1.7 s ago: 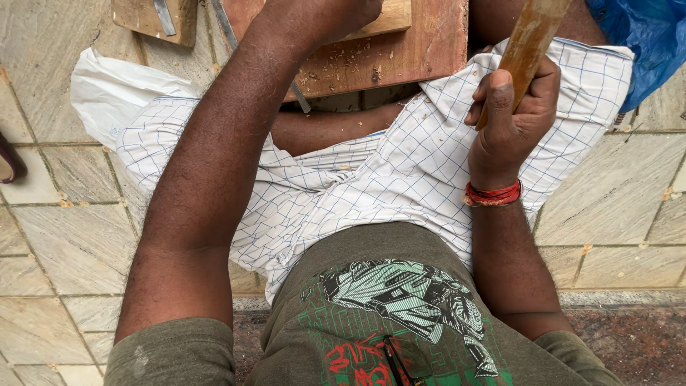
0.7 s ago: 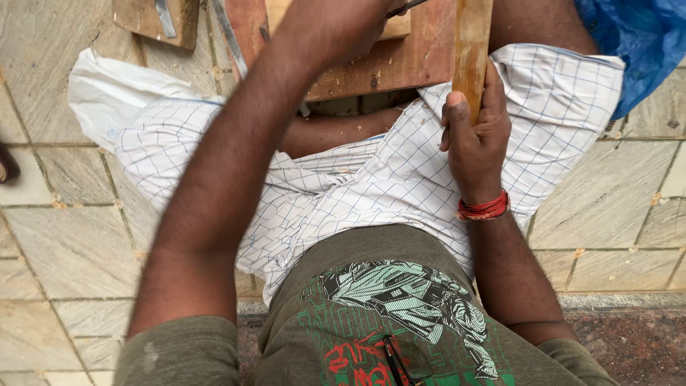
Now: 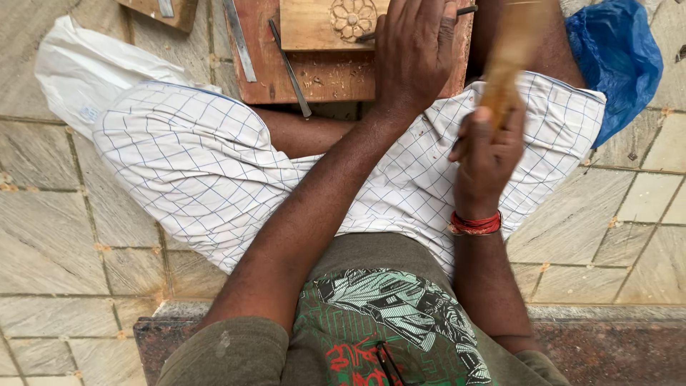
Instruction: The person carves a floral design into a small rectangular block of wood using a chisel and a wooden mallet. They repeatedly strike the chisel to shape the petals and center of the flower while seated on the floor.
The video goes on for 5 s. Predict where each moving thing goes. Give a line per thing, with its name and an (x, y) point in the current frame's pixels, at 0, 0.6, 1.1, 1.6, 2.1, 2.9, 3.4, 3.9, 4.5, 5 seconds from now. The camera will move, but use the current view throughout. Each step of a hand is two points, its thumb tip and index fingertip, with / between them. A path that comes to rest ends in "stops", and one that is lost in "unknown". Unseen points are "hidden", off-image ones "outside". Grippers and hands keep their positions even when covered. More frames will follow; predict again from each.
flat wooden mallet stick: (512, 51) (488, 60) (562, 70) (515, 57) (487, 51) (451, 43) (447, 47) (445, 50) (471, 46) hidden
thin steel chisel: (416, 24) (416, 31) (417, 33) (407, 41) (407, 53) (259, 3) (298, 8) (331, 17) (349, 21) (360, 25)
left hand: (451, 15)/outside (456, 18)/(446, 19) (448, 29)/(443, 24) (448, 33)/(442, 37) (436, 48)/(435, 54) outside (310, 5)/outside (327, 6)/outside (341, 5)/outside (354, 13)/(347, 4)
right hand: (490, 108)/(498, 85) (481, 112)/(492, 83) (486, 124)/(503, 91) (478, 131)/(488, 101) (459, 133)/(465, 105) (443, 110)/(438, 93) (434, 106)/(429, 93) (434, 103)/(430, 92) (457, 98)/(504, 48) (466, 11)/(473, 18)

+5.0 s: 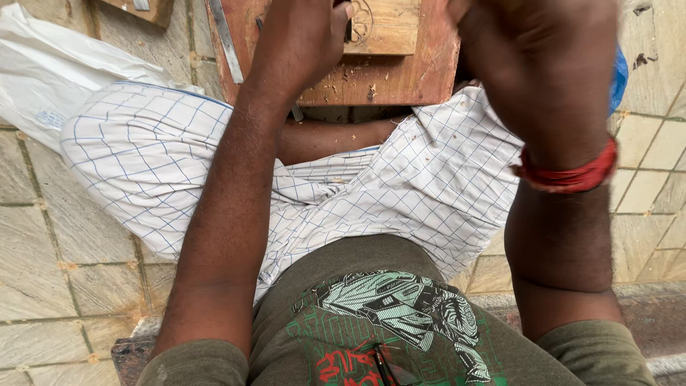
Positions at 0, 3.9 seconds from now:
thin steel chisel: (348, 24) (310, 28)
left hand: (343, 10)/(336, 2) (338, 25)/(321, 19)

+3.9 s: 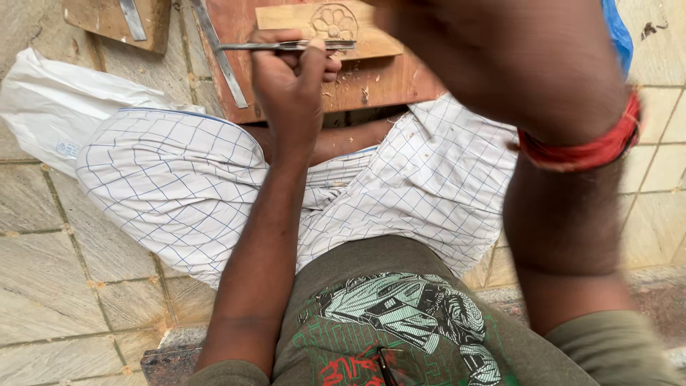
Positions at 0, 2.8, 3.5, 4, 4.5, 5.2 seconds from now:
flat wooden mallet stick: hidden (488, 52) (513, 48) (502, 38) (502, 37) (462, 42)
thin steel chisel: (287, 46) (398, 15) (383, 30) (382, 33) (367, 51) (268, 32)
left hand: (314, 39)/(298, 35) (361, 26)/(374, 11) (413, 4)/(407, 4) (411, 17)/(406, 28) (420, 38)/(403, 58) (256, 20)/(261, 6)

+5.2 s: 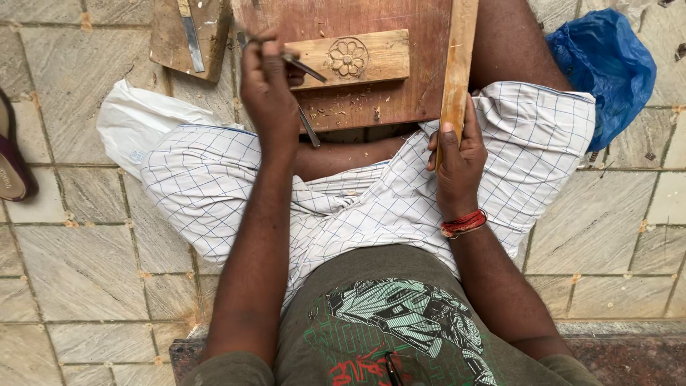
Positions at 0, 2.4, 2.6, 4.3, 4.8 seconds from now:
flat wooden mallet stick: (459, 59) hidden hidden hidden (214, 73)
left hand: (275, 48)/(280, 38) (304, 61)/(295, 50) (302, 62)/(293, 50) (318, 66)/(300, 61) (307, 69)/(296, 69)

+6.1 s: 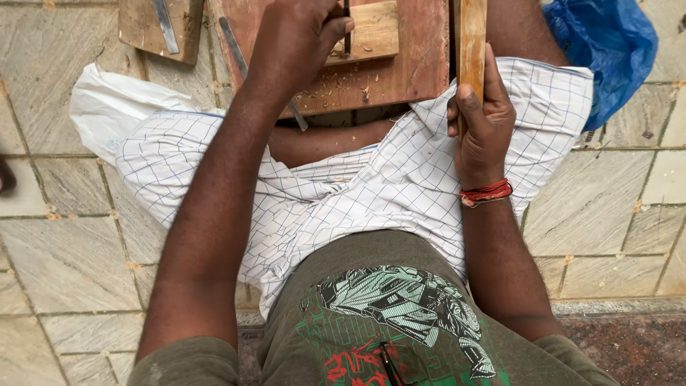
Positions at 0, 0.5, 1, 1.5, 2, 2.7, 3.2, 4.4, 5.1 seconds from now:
flat wooden mallet stick: (472, 45) (514, 51) (467, 47) (532, 47) (489, 49) (480, 46) (484, 46) (314, 18) (430, 34)
thin steel chisel: (347, 21) (361, 31) (392, 17) (383, 20) (399, 13) (401, 20) hidden (279, 27) (249, 50)
left hand: (350, 22)/(341, 21) (381, 6)/(376, 18) (377, 22)/(377, 16) (374, 23)/(375, 22) (375, 29)/(381, 21) (378, 31)/(383, 28) unknown
right hand: (464, 86)/(483, 48) (486, 91)/(536, 50) (459, 96)/(496, 59) (503, 99)/(559, 66) (477, 98)/(517, 61) (458, 107)/(483, 69) (467, 104)/(495, 70) (340, 32)/(322, 16) (427, 69)/(443, 20)

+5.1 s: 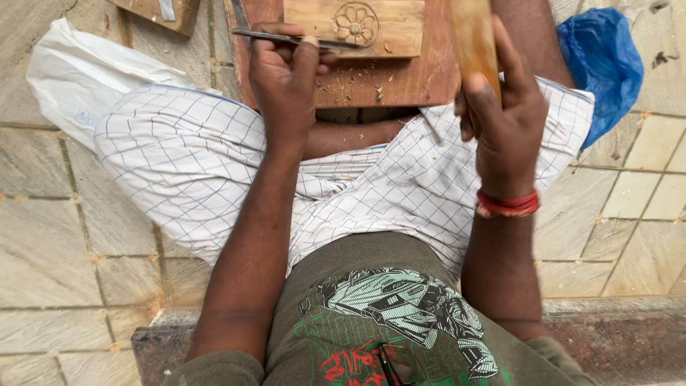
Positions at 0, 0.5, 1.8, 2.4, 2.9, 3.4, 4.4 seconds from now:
flat wooden mallet stick: (474, 43) (476, 67) (461, 38) (457, 42) (461, 53) (405, 15) (532, 34)
thin steel chisel: (298, 40) (319, 24) (265, 68) stops
dark steel chisel with flared tip: hidden hidden (310, 80) (364, 48) (386, 23) (397, 19) (410, 19)
left hand: (313, 43)/(303, 36) (304, 29)/(299, 14) (310, 111)/(282, 78) (334, 54)/(330, 41) (349, 28)/(344, 16) (360, 33)/(352, 21) (353, 36)/(349, 23)
right hand: (467, 78)/(486, 31) (471, 111)/(488, 79) (459, 111)/(477, 77) (455, 111)/(473, 77) (454, 112)/(479, 74) (420, 69)/(434, 24) (482, 30)/outside

